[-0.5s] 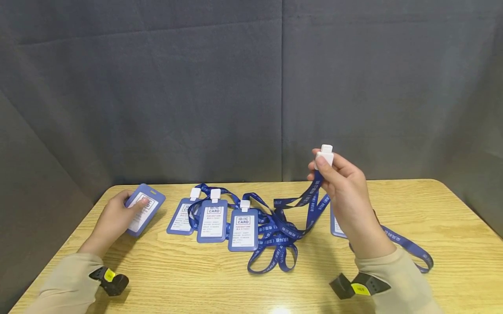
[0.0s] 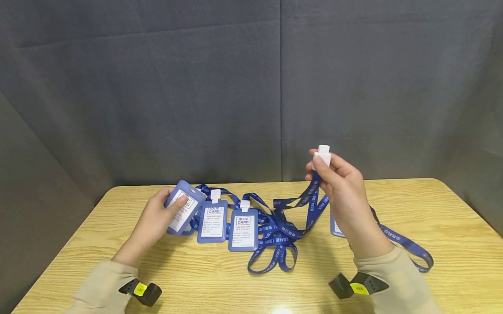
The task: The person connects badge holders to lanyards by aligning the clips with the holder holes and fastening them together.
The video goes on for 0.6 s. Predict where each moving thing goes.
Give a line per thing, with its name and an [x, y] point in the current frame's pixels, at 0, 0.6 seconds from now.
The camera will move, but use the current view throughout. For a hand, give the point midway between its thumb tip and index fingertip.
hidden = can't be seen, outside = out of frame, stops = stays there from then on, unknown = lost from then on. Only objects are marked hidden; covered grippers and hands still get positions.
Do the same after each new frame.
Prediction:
blue badge holder: [184, 208] [217, 207]
left hand: [189, 193] [221, 195]

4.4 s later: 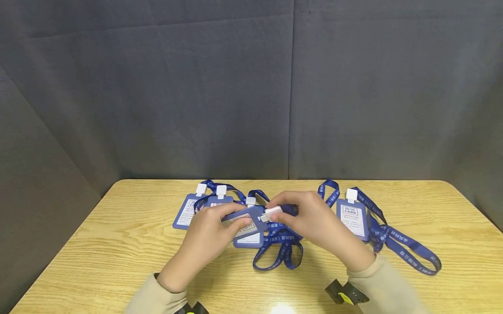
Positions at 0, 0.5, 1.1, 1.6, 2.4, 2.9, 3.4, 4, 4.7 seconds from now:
blue badge holder: [245, 224] [245, 225] [246, 225] [255, 228] [285, 220] [308, 225] [334, 224] [327, 224] [323, 221]
blue lanyard with white clip: [289, 210] [287, 209] [286, 212] [290, 205] [309, 188] [326, 190] [345, 189] [338, 189] [329, 186]
left hand: [251, 212] [252, 211] [252, 212] [253, 214] [242, 210] stops
right hand: [269, 209] [268, 207] [266, 208] [269, 200] [291, 188] [308, 193] [329, 193] [322, 191] [317, 186]

